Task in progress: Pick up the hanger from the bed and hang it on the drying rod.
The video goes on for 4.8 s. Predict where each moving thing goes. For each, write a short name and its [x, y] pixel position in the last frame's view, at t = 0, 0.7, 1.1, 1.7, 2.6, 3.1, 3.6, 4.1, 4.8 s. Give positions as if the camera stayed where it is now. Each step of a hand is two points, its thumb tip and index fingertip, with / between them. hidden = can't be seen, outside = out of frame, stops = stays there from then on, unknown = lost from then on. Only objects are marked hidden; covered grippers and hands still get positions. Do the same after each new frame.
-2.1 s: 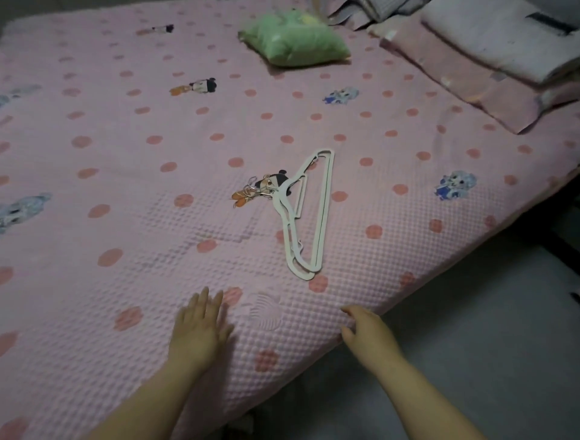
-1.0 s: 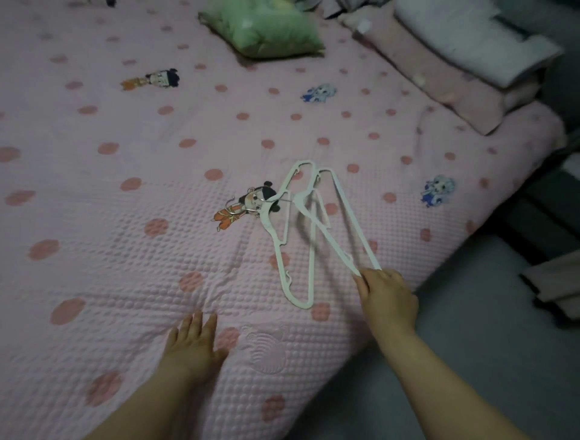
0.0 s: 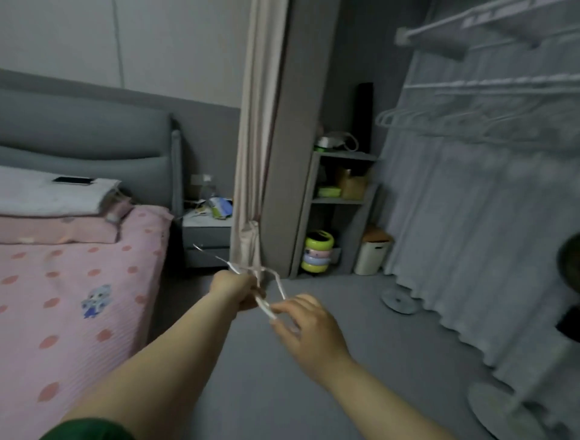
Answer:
white plastic hanger: [263, 290] outside outside outside outside outside outside stops
left hand: [252, 286]/[255, 288] outside outside outside outside outside outside outside outside
right hand: [267, 318]/[267, 312] outside outside unknown

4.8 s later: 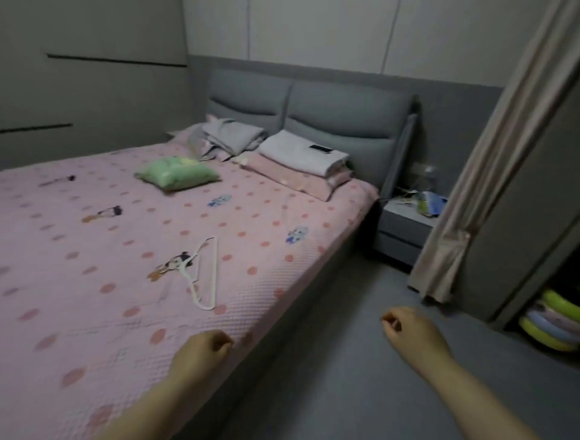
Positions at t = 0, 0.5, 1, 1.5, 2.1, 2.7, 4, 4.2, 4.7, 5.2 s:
white plastic hanger: [201, 272] [201, 272] [201, 272] [199, 266] [222, 229] [329, 248] hidden hidden hidden hidden
left hand: [238, 338]/[239, 348] [166, 327]/[163, 317] [157, 315]/[137, 319] [156, 318]/[138, 333] [167, 253]/[168, 244] [305, 222]/[296, 232] unknown
right hand: [384, 319]/[381, 317] [262, 300]/[261, 297] [197, 300]/[203, 288] [204, 304]/[207, 303] [238, 221]/[239, 226] [432, 232]/[412, 231] unknown

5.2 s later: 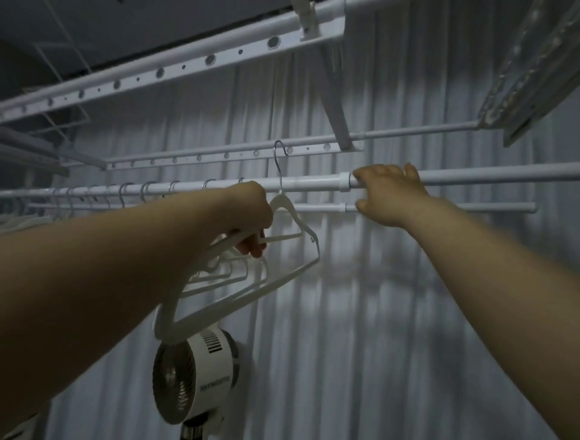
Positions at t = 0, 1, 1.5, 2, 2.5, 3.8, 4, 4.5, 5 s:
white plastic hanger: [240, 277] [240, 277] [240, 277] [245, 276] [251, 270] [253, 278] stops
white plastic hanger: [267, 259] [279, 281] [291, 284] stops
white plastic hanger: [216, 270] [216, 270] [216, 270] [216, 270] [216, 270] [115, 257] [87, 260] [155, 265] [134, 262]
left hand: [266, 219]/[259, 234] [291, 229]/[269, 239] [185, 224]/[177, 237] [183, 275]/[193, 241] [171, 278]/[182, 267] [71, 274]/[115, 236] [44, 268]/[116, 244] [93, 292]/[150, 266] [180, 240]/[186, 262]
right hand: [356, 198]/[352, 170] [351, 209]/[347, 174] [322, 189]/[325, 153] [227, 172]/[236, 161] [225, 188]/[234, 181] [201, 177]/[212, 157] [184, 185]/[198, 164] [198, 198]/[216, 185] [200, 196]/[216, 186]

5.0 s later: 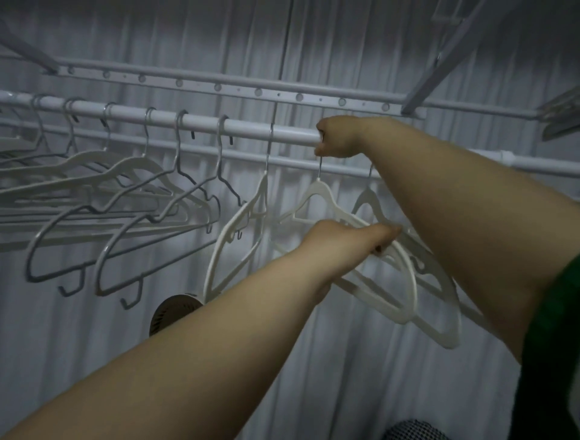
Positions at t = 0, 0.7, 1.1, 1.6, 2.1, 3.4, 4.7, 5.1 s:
white plastic hanger: [349, 240] [304, 234] [299, 234] [310, 243] [299, 236] [299, 236] [299, 236] hidden
white plastic hanger: [243, 236] [243, 236] [243, 236] [243, 236] [235, 218] [248, 227] [261, 222] [261, 222]
left hand: [401, 215]/[388, 241] [301, 218]/[303, 239] [307, 227]/[309, 244] [327, 217]/[301, 225] [206, 215]/[190, 175] [203, 247]/[216, 214] outside outside
right hand: [310, 148]/[318, 138] [311, 146]/[313, 136] [308, 147]/[312, 133] [316, 150]/[319, 135] [316, 135]/[318, 105] [260, 140]/[265, 126] [124, 40]/[142, 35] [133, 95]/[153, 83]

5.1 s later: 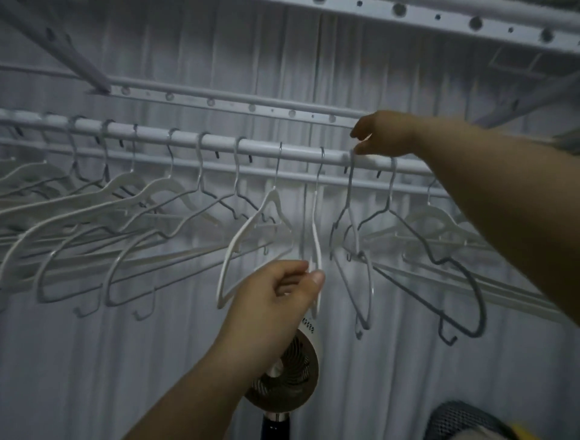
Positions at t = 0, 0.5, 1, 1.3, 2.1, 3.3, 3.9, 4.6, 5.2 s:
white plastic hanger: [316, 245] [329, 252] [341, 251] [329, 251] [340, 248] [323, 247] [333, 254] [340, 259] [331, 258]
left hand: [316, 266]/[314, 255] [346, 275]/[346, 269] [394, 282]/[400, 290] [353, 279]/[361, 284] [353, 304]/[329, 267] [340, 293]/[325, 298] [357, 304]/[335, 317] [402, 303]/[362, 296] [298, 277]/[286, 259]
right hand: [352, 146]/[349, 131] [342, 167]/[343, 146] [345, 172]/[339, 149] [349, 172]/[342, 148] [345, 173]/[341, 146] [307, 163]/[305, 145] [310, 166]/[308, 150] [311, 169]/[309, 157] [285, 153]/[276, 135]

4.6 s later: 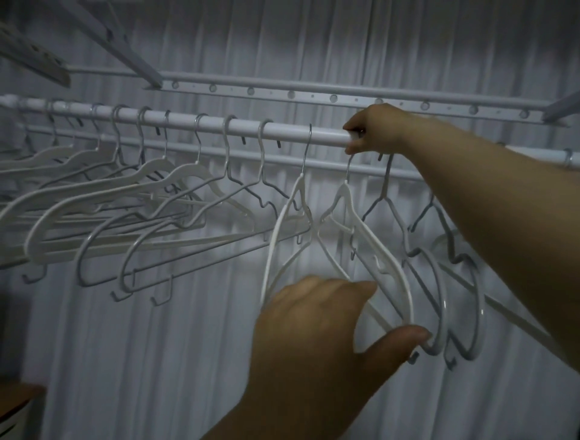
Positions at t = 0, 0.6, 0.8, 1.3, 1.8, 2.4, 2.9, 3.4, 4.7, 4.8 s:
white plastic hanger: [362, 254] [349, 252] [349, 252] [349, 252] [349, 252] [349, 252] [349, 252] hidden hidden hidden
white plastic hanger: [288, 234] [275, 228] [274, 227] [268, 225] [298, 234] [299, 234] [275, 221] [275, 221] hidden hidden
left hand: [432, 317]/[385, 302] [301, 270]/[287, 247] [286, 247]/[278, 227] [269, 248]/[269, 180] [321, 275]/[307, 219] [323, 321]/[294, 245] [72, 225]/[104, 227] outside/[16, 196] [126, 270]/[154, 260] [132, 278]/[165, 255]
right hand: [343, 152]/[343, 139] [313, 134]/[306, 115] [303, 136]/[298, 116] [299, 136]/[299, 129] [301, 135]/[302, 126] [293, 133]/[293, 114] [263, 95]/[267, 88] [195, 110]/[205, 100] [194, 123]/[202, 120] [196, 124]/[203, 120]

